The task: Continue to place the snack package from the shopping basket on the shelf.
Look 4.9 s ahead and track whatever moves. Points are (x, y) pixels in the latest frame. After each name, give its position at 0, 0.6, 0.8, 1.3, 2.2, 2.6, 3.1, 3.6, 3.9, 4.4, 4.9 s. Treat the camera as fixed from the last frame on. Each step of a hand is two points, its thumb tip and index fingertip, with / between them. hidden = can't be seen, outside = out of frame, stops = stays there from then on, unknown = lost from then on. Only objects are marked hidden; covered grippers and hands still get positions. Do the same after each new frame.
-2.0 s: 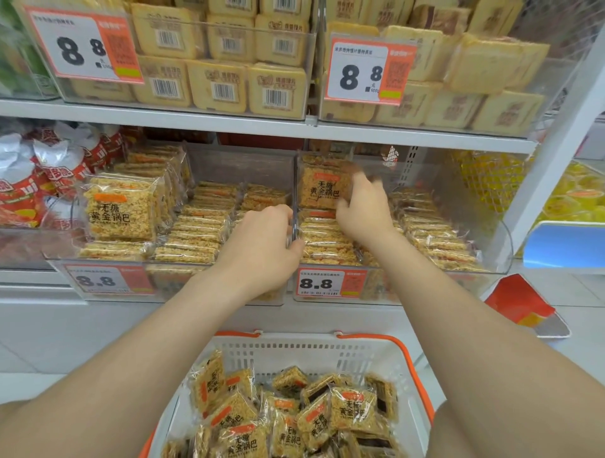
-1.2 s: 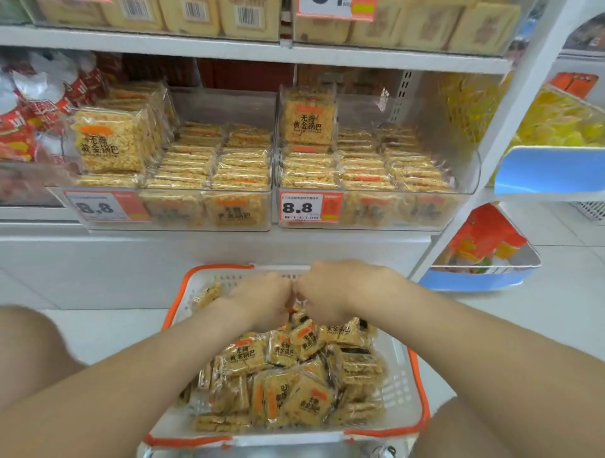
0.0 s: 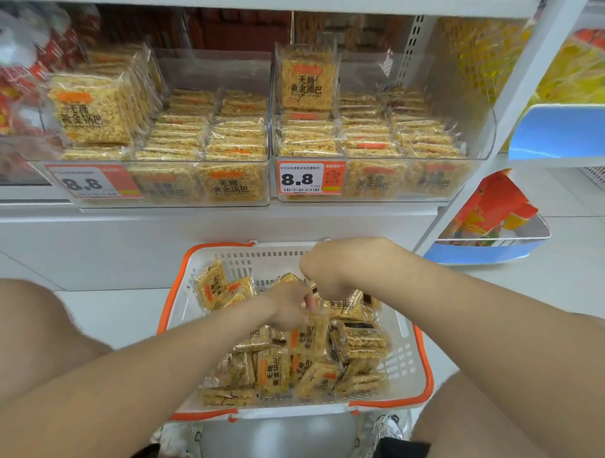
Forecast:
rice cracker packet with orange label: (310, 334) (268, 217) (269, 182) (198, 140) (100, 117) (100, 114) (84, 90) (81, 122) stops
rice cracker packet with red label: (211, 284) (211, 284) (211, 284) (211, 284) (211, 284) (211, 284) (211, 284) (211, 284) (213, 297) (226, 288) (260, 278)
left hand: (307, 318)/(312, 310) (276, 160)/(278, 172) (246, 143)/(254, 148) (165, 52)/(173, 79) (63, 116)/(36, 76) (64, 128)/(36, 81) (106, 136)/(106, 140) (194, 260)/(195, 266) (199, 279)/(209, 278) (208, 276)/(214, 280) (246, 249)/(253, 240)
right hand: (329, 276)/(327, 282) (287, 201)/(292, 197) (289, 173)/(294, 167) (195, 122)/(211, 102) (85, 115)/(91, 84) (113, 124)/(79, 77) (153, 141)/(137, 140) (262, 268)/(258, 269) (252, 270)/(248, 270) (254, 266)/(248, 262) (255, 252)/(256, 233)

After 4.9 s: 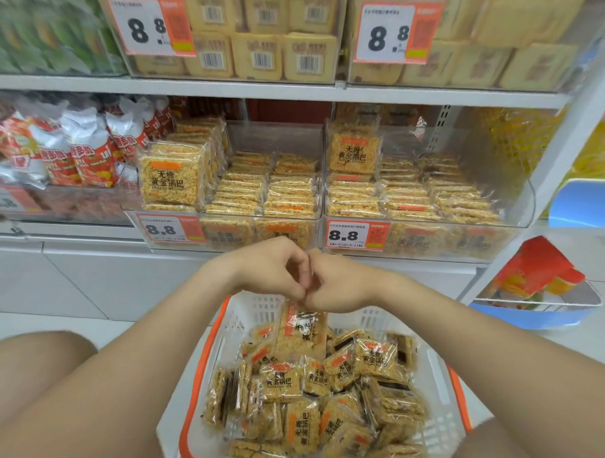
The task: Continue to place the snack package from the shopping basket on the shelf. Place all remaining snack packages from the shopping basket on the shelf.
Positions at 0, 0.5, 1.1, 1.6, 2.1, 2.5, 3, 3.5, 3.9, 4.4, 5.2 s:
rice cracker packet with red label: (302, 326) (325, 226) (379, 156) (352, 161) (354, 162) (354, 164) (354, 164) (354, 164) (354, 164) (354, 164) hidden
rice cracker packet with red label: (218, 396) (218, 396) (218, 396) (218, 396) (218, 396) (218, 396) (216, 401) (233, 394) (309, 328) (306, 222) (370, 163)
left hand: (296, 298)/(303, 290) (295, 187)/(307, 203) (332, 186)/(318, 171) (331, 193)/(320, 179) (340, 206)/(324, 177) (297, 234)/(292, 233) (226, 389)/(231, 363) (235, 378)/(244, 366) (303, 297)/(298, 304) (288, 197)/(310, 210) (315, 189)/(314, 170)
right hand: (303, 301)/(304, 283) (344, 217)/(347, 222) (392, 155)/(407, 146) (368, 161)/(383, 139) (373, 174)/(388, 142) (315, 233)/(323, 238) (292, 332)/(290, 327) (292, 328)/(291, 322) (324, 324)/(311, 296) (325, 219)/(346, 209) (376, 166)/(386, 167)

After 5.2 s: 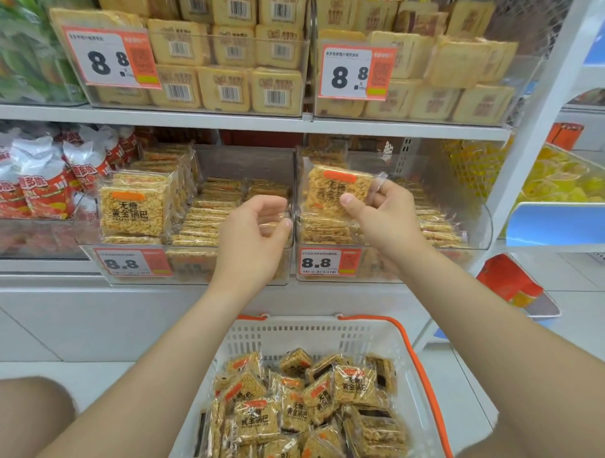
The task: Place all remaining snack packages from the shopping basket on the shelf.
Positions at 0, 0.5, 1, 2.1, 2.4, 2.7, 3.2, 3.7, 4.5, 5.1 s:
rice cracker packet with red label: (338, 192) (327, 194) (324, 195) stops
rice cracker packet with red label: (216, 427) (216, 427) (216, 427) (216, 427) (212, 437) (222, 405) (309, 336) (323, 300) (313, 249) (352, 193)
left hand: (286, 218)/(284, 199) (302, 229)/(292, 204) (302, 234)/(295, 205) (204, 407)/(226, 401) (210, 407)/(220, 404) (230, 393)/(229, 388) (286, 308)/(284, 317) (304, 273)/(311, 283) (294, 241)/(287, 218) (292, 236)/(289, 210)
right hand: (345, 195)/(354, 196) (330, 192)/(352, 194) (351, 197)/(354, 190) (273, 359)/(268, 355) (274, 359)/(272, 354) (287, 353)/(285, 348) (305, 379)/(298, 314) (311, 277)/(302, 264) (327, 237)/(331, 232) (369, 187)/(378, 176)

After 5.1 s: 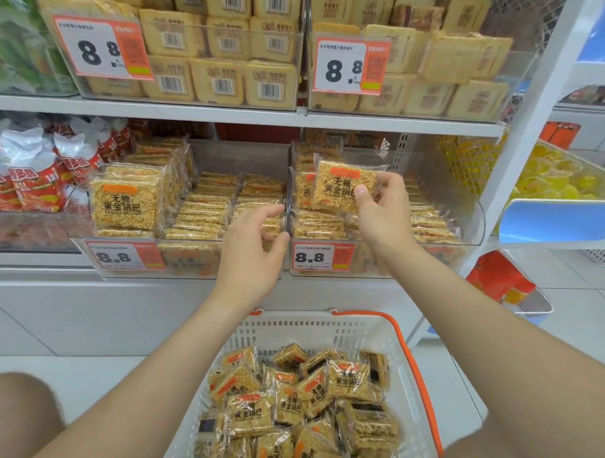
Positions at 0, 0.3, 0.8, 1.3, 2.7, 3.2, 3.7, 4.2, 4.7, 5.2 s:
rice cracker packet with red label: (346, 188) (319, 194) (317, 194) (320, 195) (320, 195) (320, 195) hidden hidden hidden hidden
rice cracker packet with red label: (250, 413) (250, 413) (250, 413) (250, 413) (312, 327) (316, 237) (325, 202) (317, 206) (322, 201) (322, 201)
rice cracker packet with red label: (210, 430) (210, 430) (210, 430) (210, 430) (210, 430) (210, 430) (210, 430) (210, 430) (210, 430) (206, 453)
left hand: (285, 230)/(282, 204) (294, 234)/(288, 206) (289, 237)/(285, 212) (263, 337)/(251, 345) (316, 295)/(313, 307) (266, 213)/(278, 221) (282, 245)/(302, 230) (282, 248)/(302, 232) (280, 287)/(274, 289) (213, 420)/(234, 417)
right hand: (362, 182)/(372, 171) (333, 188)/(347, 175) (338, 196)/(342, 175) (284, 319)/(293, 318) (323, 320)/(333, 310) (330, 224)/(326, 229) (340, 199)/(340, 179) (332, 200)/(332, 182) (310, 271)/(305, 280) (262, 385)/(259, 390)

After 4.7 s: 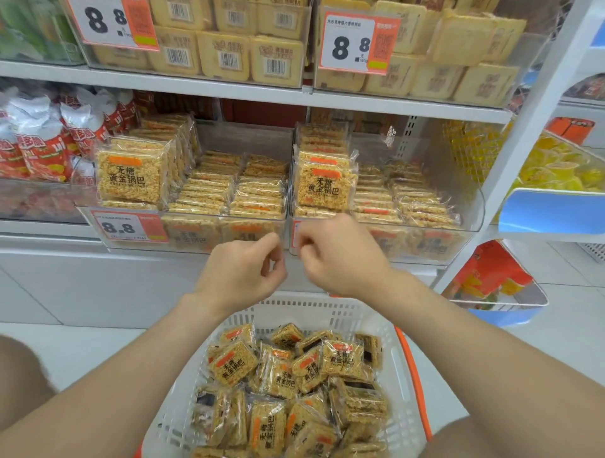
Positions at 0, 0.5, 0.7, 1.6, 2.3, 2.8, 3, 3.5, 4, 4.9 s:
rice cracker packet with red label: (206, 406) (203, 416) (204, 416) (277, 303) (307, 245) (292, 208) (298, 202) (334, 186) (325, 189) (320, 188)
left hand: (279, 262)/(273, 264) (210, 387)/(230, 386) (207, 392)/(232, 388) (267, 285)/(267, 299) (280, 254)/(289, 246) (286, 224)/(282, 215) (291, 216)/(278, 202) (292, 234)/(303, 206) (290, 234)/(305, 210) (287, 243)/(298, 207)
right hand: (309, 247)/(303, 255) (258, 354)/(255, 359) (259, 345)/(252, 348) (278, 324)/(277, 292) (289, 228)/(308, 183) (335, 203)/(321, 189) (318, 197)/(324, 181) (355, 177)/(364, 164) (340, 185)/(339, 167) (349, 198)/(329, 165)

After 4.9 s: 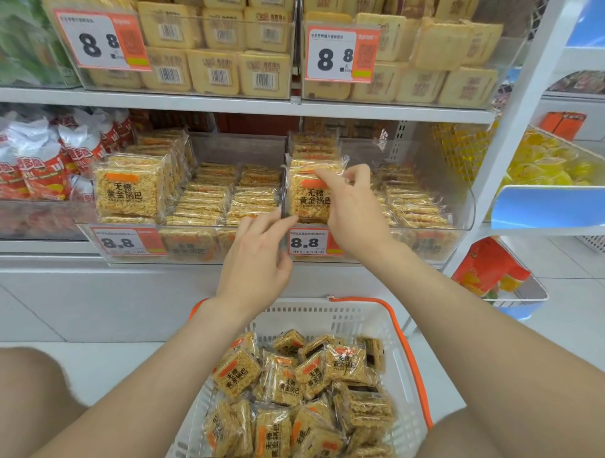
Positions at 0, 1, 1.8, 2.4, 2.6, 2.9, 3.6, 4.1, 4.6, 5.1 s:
rice cracker packet with red label: outside outside outside outside outside outside (288, 304) (315, 219) (320, 200) (319, 200)
left hand: (282, 251)/(292, 215) (282, 247)/(292, 216) (273, 382)/(276, 373) outside outside outside/(263, 450) (263, 238)/(279, 273) (260, 198)/(277, 203) (292, 218)/(292, 182) (294, 211)/(285, 169)
right hand: (342, 204)/(320, 173) (323, 193)/(320, 172) (316, 363)/(328, 365) (297, 377)/(296, 377) (296, 374)/(287, 368) (294, 370)/(286, 362) (300, 299)/(296, 276) (331, 217)/(329, 182) (332, 197)/(338, 175) (320, 212)/(334, 180)

